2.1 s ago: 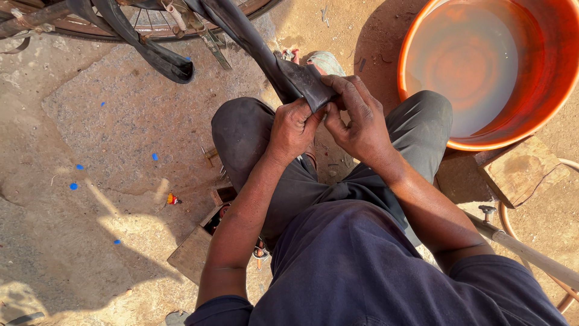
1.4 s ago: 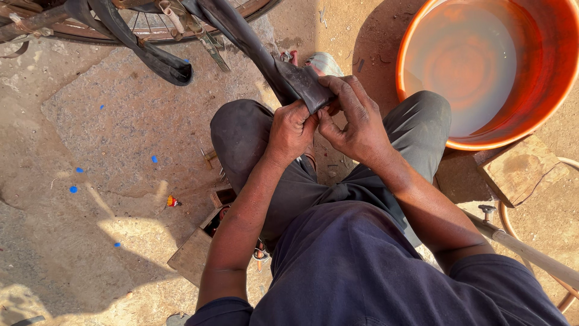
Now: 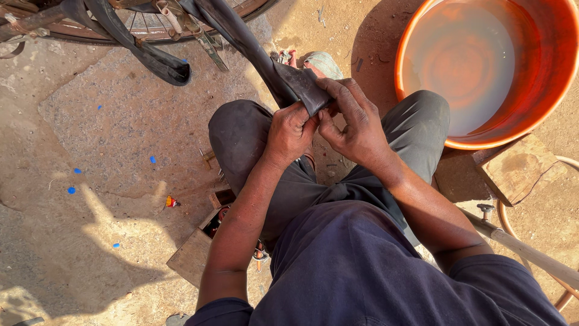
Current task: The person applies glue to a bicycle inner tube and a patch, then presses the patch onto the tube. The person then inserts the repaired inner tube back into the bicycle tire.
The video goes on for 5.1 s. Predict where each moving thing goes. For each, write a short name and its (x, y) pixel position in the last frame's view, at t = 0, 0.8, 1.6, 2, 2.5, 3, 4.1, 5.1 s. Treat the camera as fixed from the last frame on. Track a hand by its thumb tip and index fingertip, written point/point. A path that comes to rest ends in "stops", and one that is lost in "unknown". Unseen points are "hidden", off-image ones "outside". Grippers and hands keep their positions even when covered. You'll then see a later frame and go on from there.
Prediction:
left hand: (322, 112)/(324, 104) (323, 112)/(324, 103) (323, 112)/(324, 104) (322, 112)/(325, 103) (318, 108)/(323, 99) (318, 108)/(326, 101) (309, 120)/(334, 89) (301, 127)/(333, 80)
right hand: (327, 112)/(322, 82) (332, 108)/(321, 81) (323, 116)/(320, 82) (330, 111)/(322, 85) (331, 101)/(325, 94) (327, 104)/(321, 96) (323, 104)/(324, 86) (316, 118)/(323, 80)

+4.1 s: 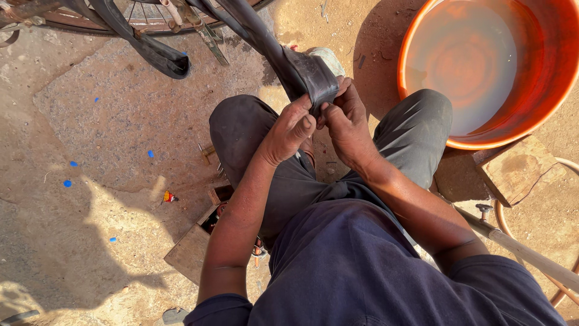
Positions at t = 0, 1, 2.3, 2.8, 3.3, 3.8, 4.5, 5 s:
left hand: (311, 120)/(335, 88) (302, 127)/(334, 80) (294, 122)/(334, 84) (317, 113)/(334, 92) (317, 105)/(328, 99) (324, 112)/(327, 108) (297, 91)/(319, 68) (298, 89)/(315, 65)
right hand: (324, 104)/(325, 86) (316, 117)/(324, 79) (330, 112)/(325, 86) (331, 104)/(324, 89) (336, 96)/(329, 76) (340, 96)/(332, 81) (330, 96)/(344, 69) (306, 104)/(322, 103)

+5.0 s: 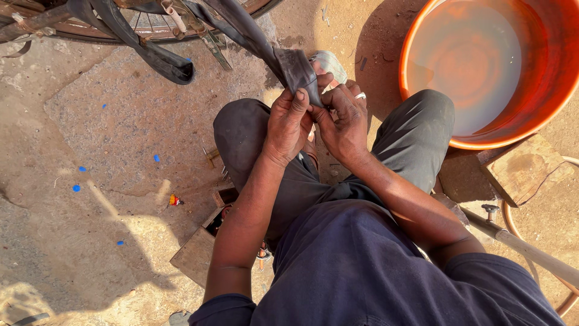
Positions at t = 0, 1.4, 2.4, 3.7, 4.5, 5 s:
black rubber inner tube: (286, 63) (294, 68) (296, 68) (208, 10) (221, 49) (219, 19)
grey and pink cloth rag: (328, 65) (328, 65) (328, 65) (259, 75) (203, 134) (203, 134)
left hand: (298, 91)/(315, 67) (320, 99)/(328, 98) (306, 103)/(332, 99) (247, 52)/(265, 40) (281, 96)/(249, 60) (295, 78)/(269, 43)
right hand: (307, 106)/(323, 105) (329, 107)/(331, 79) (327, 109)/(326, 92) (295, 91)/(305, 83) (266, 67)/(262, 69) outside/(270, 4)

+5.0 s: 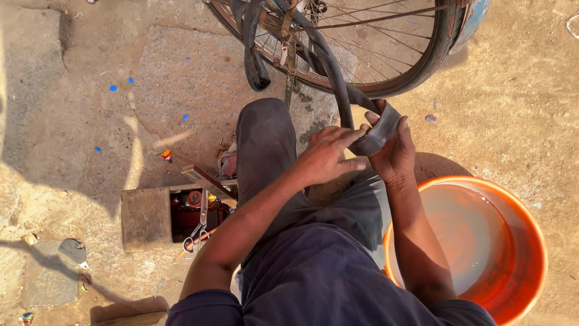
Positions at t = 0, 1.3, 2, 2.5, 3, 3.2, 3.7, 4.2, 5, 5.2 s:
black rubber inner tube: (339, 86) (343, 50) (337, 46) (339, 41) (344, 40) (343, 41) (341, 44) (377, 52) (378, 11) (340, 54)
left hand: (364, 169)/(362, 129) (212, 10)/outside outside (234, 25)/outside (197, 6)/outside outside (241, 23)/(249, 1) (266, 16)/outside outside outside/(200, 2)
right hand: (411, 118)/(381, 104) (467, 97)/(426, 80) (459, 111)/(424, 105) (444, 107)/(488, 98) (482, 125)/(487, 122) (476, 124)/(472, 125) (483, 129)/(474, 130) (510, 150)/(507, 149) (474, 113)/(526, 85) (480, 147)/(497, 140)

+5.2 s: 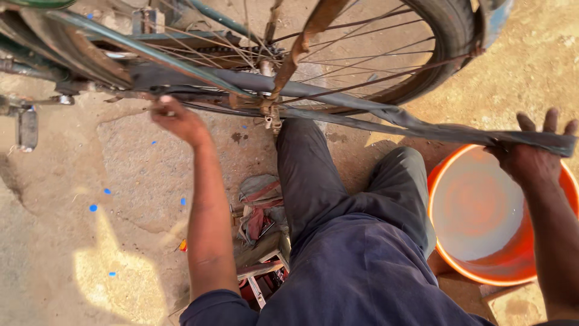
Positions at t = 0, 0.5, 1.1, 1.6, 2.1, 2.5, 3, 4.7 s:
black rubber inner tube: (312, 92) (323, 88) (330, 90) (308, 106) (304, 96) (321, 103) (330, 100) (334, 48)
left hand: (161, 93)/(157, 98) (238, 114)/(233, 116) (247, 84)/(233, 77) (199, 77)/(164, 66) (152, 94)/(133, 111) (225, 95)/(225, 97) (254, 139)/(247, 146) (156, 58)/(135, 55)
right hand: (484, 151)/(499, 139) (506, 119)/(518, 125) (518, 179)/(512, 175) (385, 179)/(396, 168) (473, 159)/(472, 158) (536, 135)/(551, 109) (508, 128)/(496, 121) (533, 119)/(535, 116)

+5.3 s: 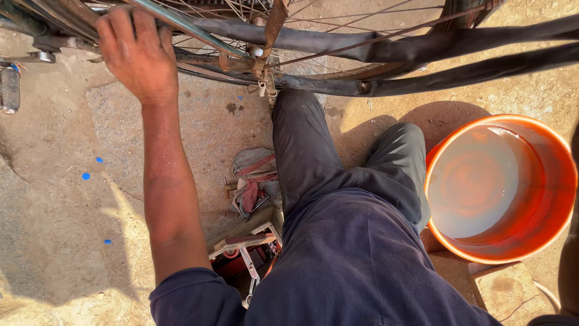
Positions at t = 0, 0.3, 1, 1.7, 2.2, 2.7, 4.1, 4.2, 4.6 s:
black rubber inner tube: (344, 44) (364, 84) (336, 71) (361, 66) (365, 65) (367, 67) (346, 74) (346, 80) (330, 59)
left hand: (152, 28)/(128, 8) (35, 25)/(17, 32) (314, 123)/(296, 112) (357, 87)/(362, 70) (336, 96)/(323, 85) (353, 93)/(351, 77) (342, 104)/(324, 77) (345, 103)/(329, 78) (340, 98)/(330, 80)
right hand: (538, 101)/(543, 99) (538, 93)/(544, 92) (449, 78)/(446, 56) (472, 64)/(446, 54) (467, 43)/(449, 29) (446, 78)/(441, 70) (411, 59)/(410, 59) (418, 60)/(413, 56) (369, 77)/(368, 59)

